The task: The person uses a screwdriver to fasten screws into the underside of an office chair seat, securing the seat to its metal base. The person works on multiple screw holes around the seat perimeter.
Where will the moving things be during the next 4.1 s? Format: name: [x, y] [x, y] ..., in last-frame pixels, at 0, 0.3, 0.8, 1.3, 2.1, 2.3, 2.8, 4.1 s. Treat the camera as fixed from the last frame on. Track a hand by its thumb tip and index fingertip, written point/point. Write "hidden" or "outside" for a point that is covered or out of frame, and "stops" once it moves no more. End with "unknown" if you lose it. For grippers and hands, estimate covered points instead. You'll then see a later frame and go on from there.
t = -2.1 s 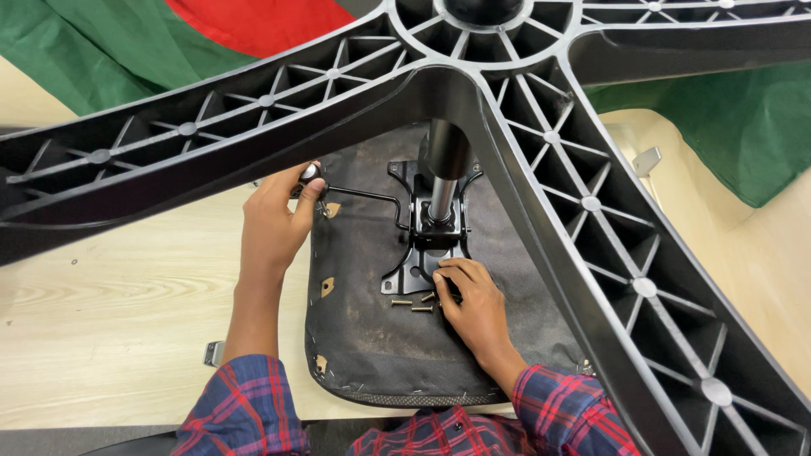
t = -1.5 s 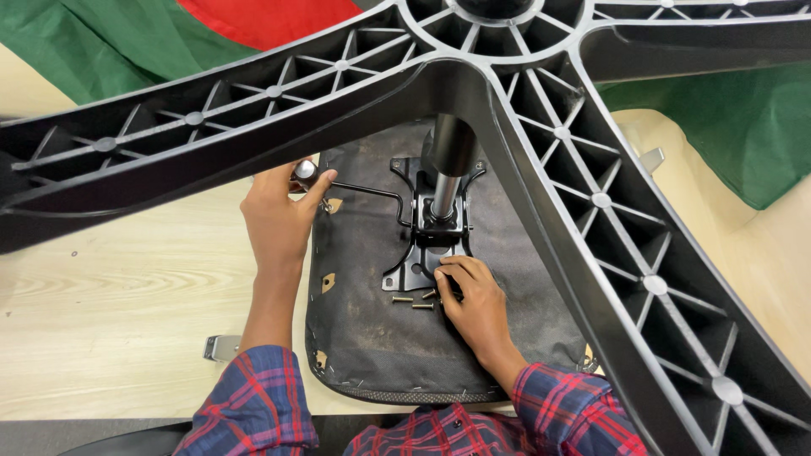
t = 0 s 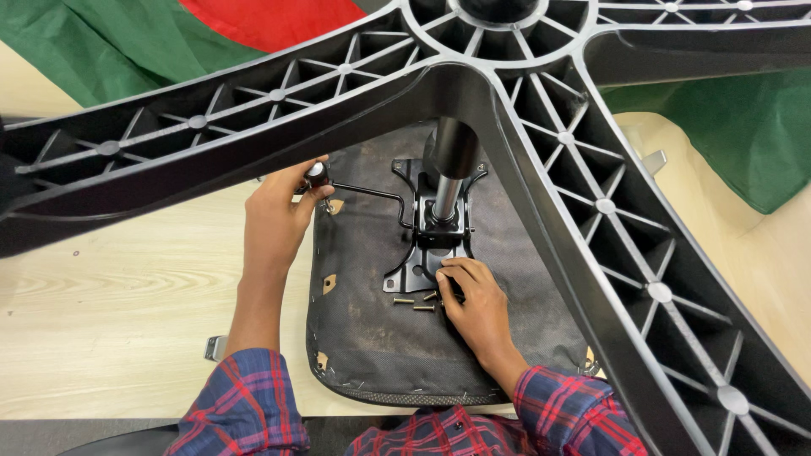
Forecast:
left hand: [330, 188]/[321, 157] [330, 189]/[311, 155] [335, 177]/[316, 180] [312, 175]/[311, 161] [335, 179]/[305, 170] [335, 176]/[320, 176] [327, 171]/[319, 163] [314, 176]/[326, 160]

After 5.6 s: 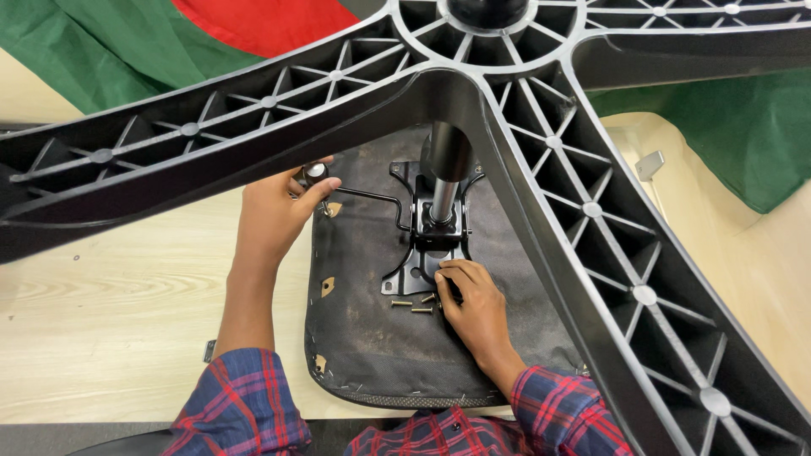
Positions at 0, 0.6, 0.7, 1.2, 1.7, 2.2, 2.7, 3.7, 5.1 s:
left hand: [333, 188]/[320, 166] [313, 179]/[329, 162] [314, 174]/[325, 160] [317, 174]/[326, 163] [341, 181]/[324, 185] [327, 172]/[326, 166] [329, 172]/[328, 168] [303, 174]/[327, 161] [333, 175]/[321, 170]

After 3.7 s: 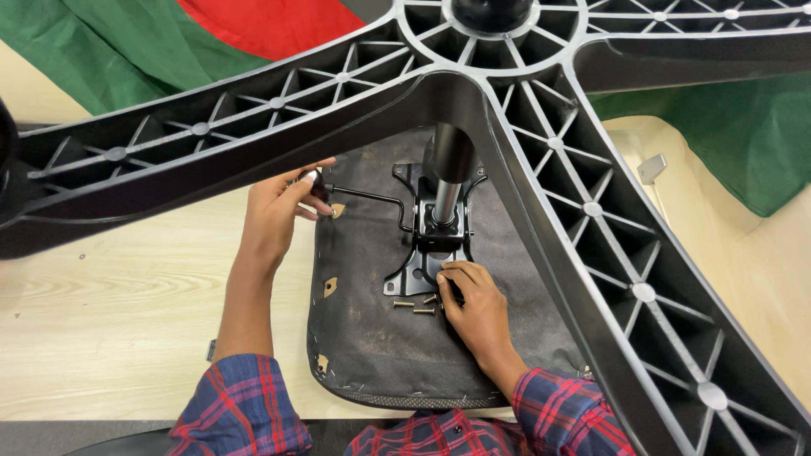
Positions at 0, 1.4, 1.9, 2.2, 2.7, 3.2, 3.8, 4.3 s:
left hand: [306, 176]/[329, 164] [335, 178]/[323, 172] [316, 174]/[316, 162] [328, 176]/[319, 162] [325, 171]/[318, 167] [307, 165]/[326, 166] [325, 174]/[325, 172] [330, 174]/[316, 161]

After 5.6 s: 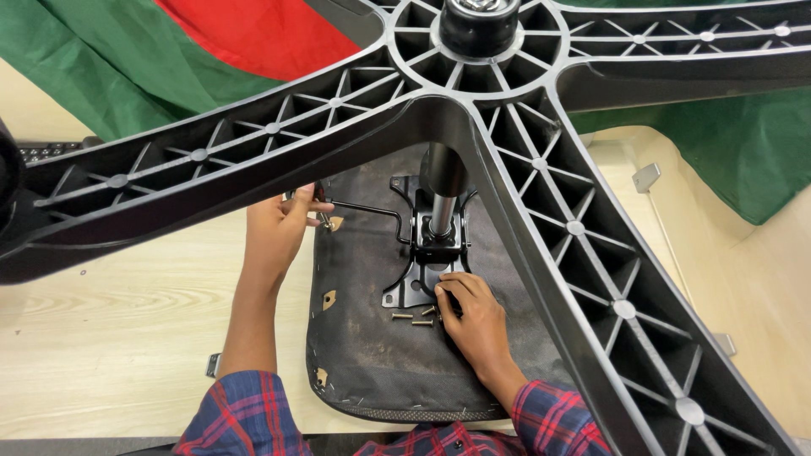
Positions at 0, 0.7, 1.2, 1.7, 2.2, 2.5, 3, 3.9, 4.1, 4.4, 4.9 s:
left hand: [309, 182]/[320, 182] [304, 179]/[318, 183] [329, 182]/[320, 183] [319, 182]/[309, 175] [322, 189]/[321, 182] [317, 186]/[321, 183] [319, 186]/[323, 182] [326, 184]/[317, 178] [338, 184]/[323, 187] [324, 183]/[328, 180] [337, 182]/[323, 184]

